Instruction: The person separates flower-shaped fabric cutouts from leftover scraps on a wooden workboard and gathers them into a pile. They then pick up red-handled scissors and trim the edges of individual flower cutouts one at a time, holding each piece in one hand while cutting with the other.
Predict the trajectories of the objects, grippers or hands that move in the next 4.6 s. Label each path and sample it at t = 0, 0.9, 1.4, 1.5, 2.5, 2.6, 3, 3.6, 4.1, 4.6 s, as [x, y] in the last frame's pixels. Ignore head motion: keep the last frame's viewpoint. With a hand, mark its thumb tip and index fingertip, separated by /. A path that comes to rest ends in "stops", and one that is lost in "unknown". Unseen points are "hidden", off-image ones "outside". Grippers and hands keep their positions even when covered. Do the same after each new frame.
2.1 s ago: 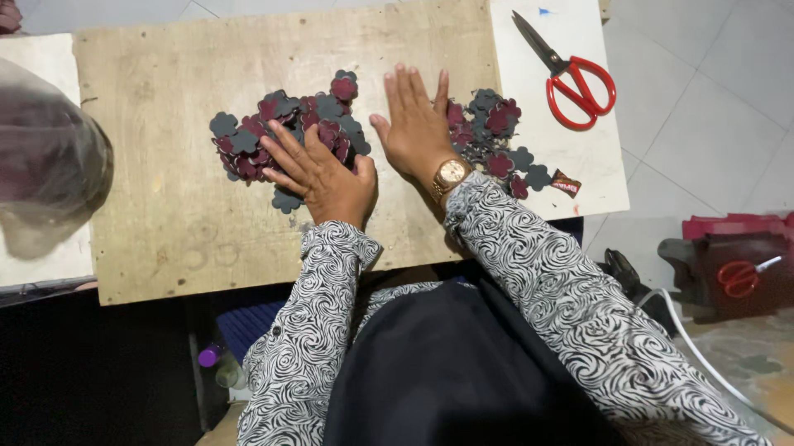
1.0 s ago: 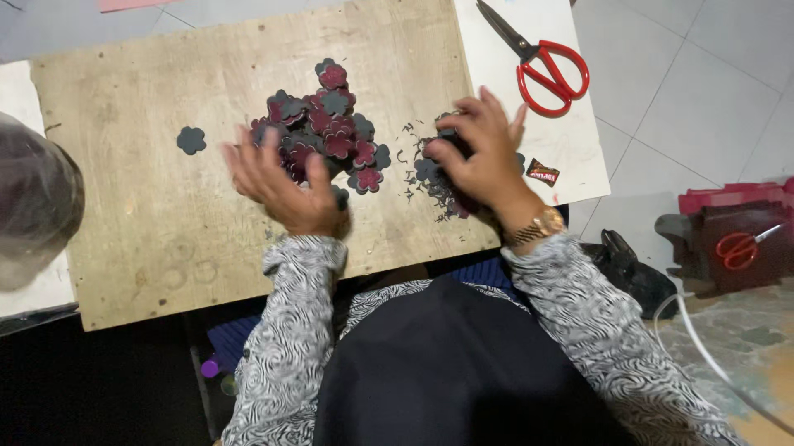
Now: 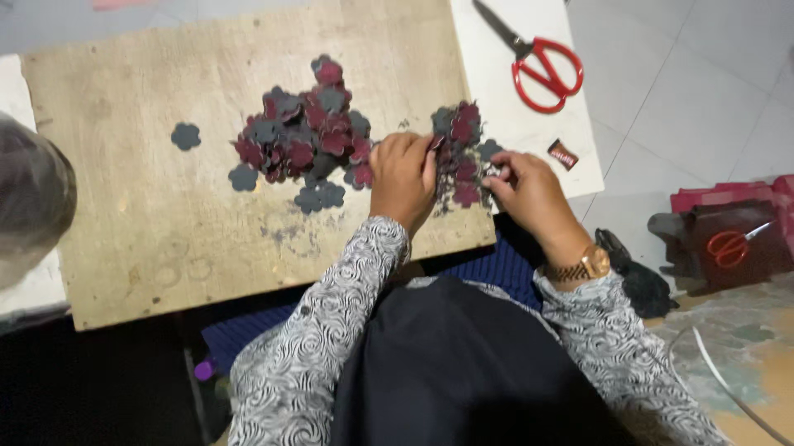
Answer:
small brown candy wrapper: [562, 154] [549, 150] [544, 149] [545, 150] [575, 207] [578, 212] hidden hidden hidden hidden
small stack of flower cutouts: hidden hidden hidden hidden hidden hidden [440, 119] [434, 114] [457, 114] [454, 108]
left hand: [432, 155]/[431, 137] [456, 140]/[452, 127] [453, 148]/[453, 136] [453, 149]/[451, 138] [453, 150]/[449, 141] [454, 149]/[449, 140] [434, 133]/[433, 113] [426, 127]/[417, 109] [437, 132]/[429, 123] [432, 132]/[426, 124]
right hand: [485, 183]/[494, 162] [513, 133]/[515, 132] [548, 158]/[547, 136] [549, 155]/[550, 138] [620, 180]/[624, 168] [615, 170]/[615, 158] [508, 134]/[512, 106] [475, 119]/[485, 109] [452, 118]/[448, 97] [467, 96]/[460, 91]

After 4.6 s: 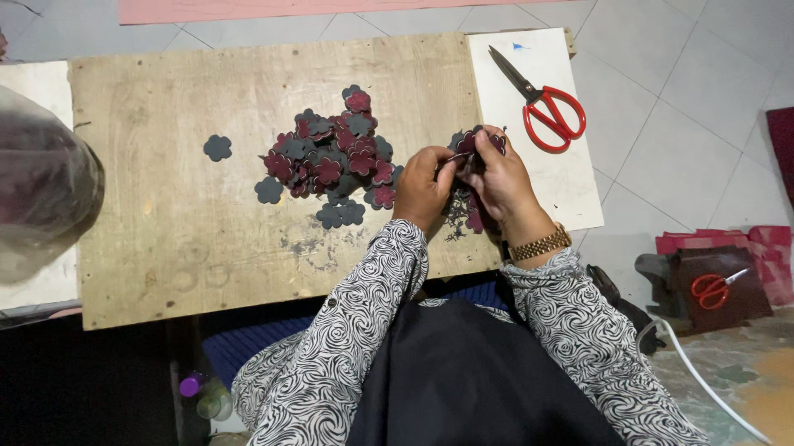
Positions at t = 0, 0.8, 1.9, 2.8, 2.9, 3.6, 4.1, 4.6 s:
heap of dark fabric scraps: [462, 208] [462, 208] [462, 208] [462, 208] [462, 208] [435, 181] [469, 183] [466, 170]
small stack of flower cutouts: [471, 144] [480, 146] [328, 136] hidden hidden hidden hidden hidden
grey flower cutout: hidden hidden [454, 161] [478, 147] [440, 147] hidden hidden hidden
left hand: [451, 163]/[445, 156] [461, 180]/[472, 160] [324, 136]/[322, 131] [345, 168]/[291, 147] [351, 173]/[293, 147] [316, 161]/[270, 142] [319, 160]/[272, 141] [310, 161]/[270, 142]
right hand: [483, 134]/[476, 130] [495, 129]/[481, 133] [461, 168]/[446, 152] [482, 144]/[477, 126] [444, 150]/[442, 132] [430, 184]/[431, 168] [401, 179]/[401, 146] [453, 189]/[475, 148]

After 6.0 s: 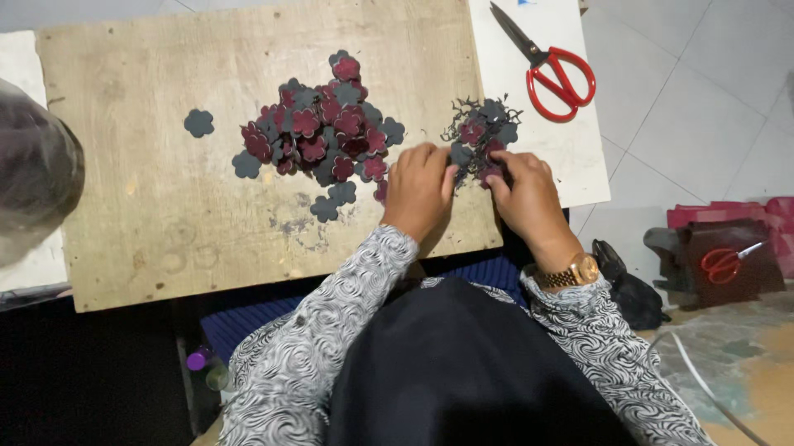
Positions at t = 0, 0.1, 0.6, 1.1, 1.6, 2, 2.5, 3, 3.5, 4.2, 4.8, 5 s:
grey flower cutout: [460, 155] [458, 152] [450, 146] [438, 141] [446, 160] [448, 161] [458, 157] [432, 154] [431, 158] [431, 164] [422, 153] [423, 156]
maroon flower cutout: [471, 131] [471, 131] [471, 131] [471, 131] [471, 131] [471, 131] [471, 131] [471, 131] [468, 144] [462, 163] [451, 147] [457, 145]
left hand: [453, 171]/[447, 152] [457, 159]/[443, 145] [442, 155]/[434, 153] [447, 144]/[445, 142] [458, 161]/[462, 159] [461, 161]/[462, 164] [452, 154]/[467, 146] [434, 151]/[451, 153] [441, 155]/[450, 145] [448, 155]/[452, 158] [432, 144]/[437, 140] [441, 154]/[442, 143]
right hand: [491, 179]/[494, 156] [489, 178]/[494, 155] [500, 154]/[506, 146] [492, 145]/[495, 135] [472, 167]/[473, 155] [473, 161]/[478, 153] [480, 155]/[480, 151] [490, 142]/[495, 130] [491, 139]/[498, 136] [478, 137]/[473, 138] [486, 167]/[498, 139] [487, 160]/[500, 148]

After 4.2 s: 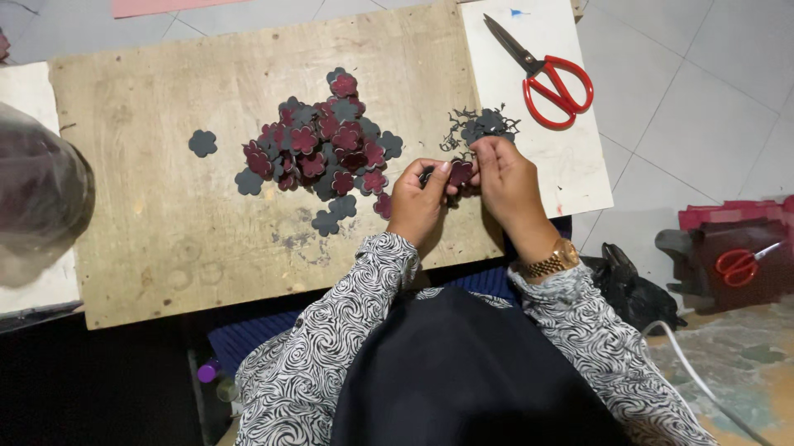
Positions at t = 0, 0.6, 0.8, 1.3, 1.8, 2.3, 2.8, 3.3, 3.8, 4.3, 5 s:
maroon flower cutout: [460, 173] [449, 158] [454, 156] [454, 160] [440, 159] hidden hidden hidden hidden hidden hidden
maroon flower cutout: hidden [489, 166] [488, 163] [477, 164] [467, 157] [461, 160] [462, 160] [486, 148] [467, 167] stops
left hand: [445, 167]/[449, 169] [429, 157]/[434, 153] [437, 167]/[439, 155] [444, 166]/[439, 160] [432, 161]/[431, 159] [449, 173]/[451, 165] [447, 170]/[450, 169] [461, 176]/[464, 164] [456, 172]/[462, 175] [453, 175]/[457, 176] [451, 172]/[454, 172]
right hand: [474, 149]/[469, 149] [484, 177]/[494, 149] [484, 170]/[497, 158] [486, 159]/[489, 151] [479, 158]/[480, 156] [478, 168]/[480, 160] [478, 159]/[481, 145] [489, 149]/[484, 135] [489, 169]/[482, 160] [499, 154]/[488, 148] [481, 169]/[482, 159]

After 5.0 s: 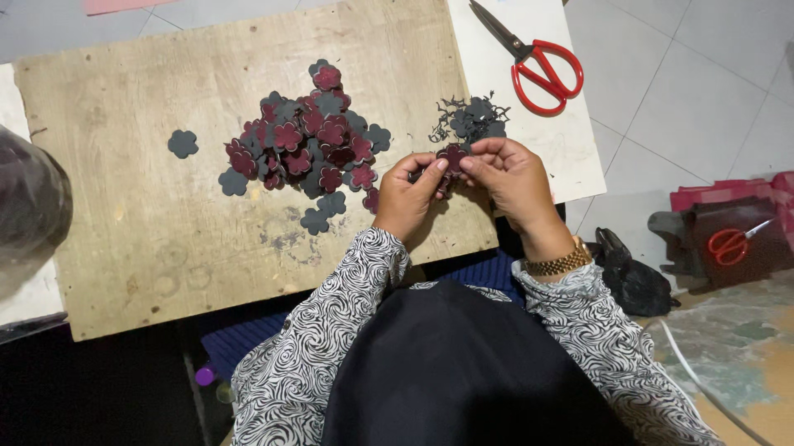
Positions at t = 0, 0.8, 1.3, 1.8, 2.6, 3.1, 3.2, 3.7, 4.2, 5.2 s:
maroon flower cutout: [453, 157] [415, 132] [301, 122] hidden hidden hidden hidden hidden hidden hidden
grey flower cutout: hidden hidden [479, 110] [484, 120] [460, 169] [436, 165] [433, 166] [430, 163] hidden hidden
grey flower cutout: hidden hidden hidden hidden [466, 124] [467, 125] [466, 125] [458, 151] [428, 166] [439, 166]
left hand: [441, 165]/[444, 164] [402, 144]/[404, 143] [295, 135]/[285, 122] [325, 152]/[292, 110] [448, 170]/[442, 160] [425, 172]/[420, 155] [426, 174]/[425, 156] [420, 166]/[418, 160] [425, 173]/[421, 162] [430, 180]/[424, 152]
right hand: [471, 160]/[472, 149] [505, 157]/[511, 140] [489, 121]/[492, 107] [482, 126]/[493, 106] [464, 176]/[449, 175] [460, 129]/[472, 111] [457, 133]/[471, 114] [471, 151]/[461, 143] [444, 173]/[443, 167] [449, 164]/[449, 160]

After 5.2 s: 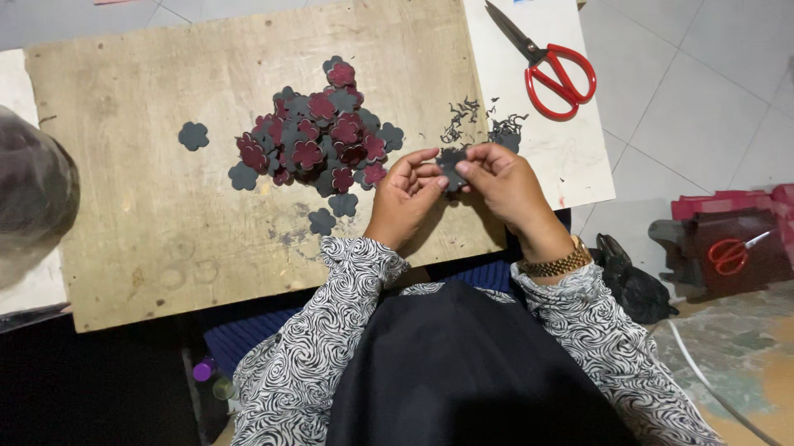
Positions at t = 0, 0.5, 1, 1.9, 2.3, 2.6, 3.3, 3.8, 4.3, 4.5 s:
heap of dark fabric scraps: [480, 128] [480, 128] [480, 128] [480, 128] [480, 128] [480, 128] [445, 170] [418, 181] [460, 163] [458, 167]
grey flower cutout: [452, 167] [435, 173] [423, 171] [437, 178] [442, 184] [412, 178] hidden hidden hidden hidden
grey flower cutout: [507, 141] [507, 141] [506, 144] [476, 161] [465, 180] [439, 166] [314, 146] hidden hidden hidden
left hand: [442, 182]/[436, 153] [431, 176]/[435, 159] [429, 172]/[431, 171] [457, 179]/[456, 171] [460, 184]/[455, 178] [434, 171]/[429, 173] [313, 155]/[299, 157] [318, 160]/[262, 140] [303, 183]/[234, 166] [304, 172]/[233, 158]
right hand: [461, 166]/[461, 162] [455, 178]/[454, 175] [507, 143]/[511, 133] [479, 174]/[486, 164] [467, 166]/[466, 162] [484, 167]/[498, 139] [442, 143]/[439, 120] [418, 193]/[415, 157] [475, 112]/[485, 90] [465, 103]/[469, 75]

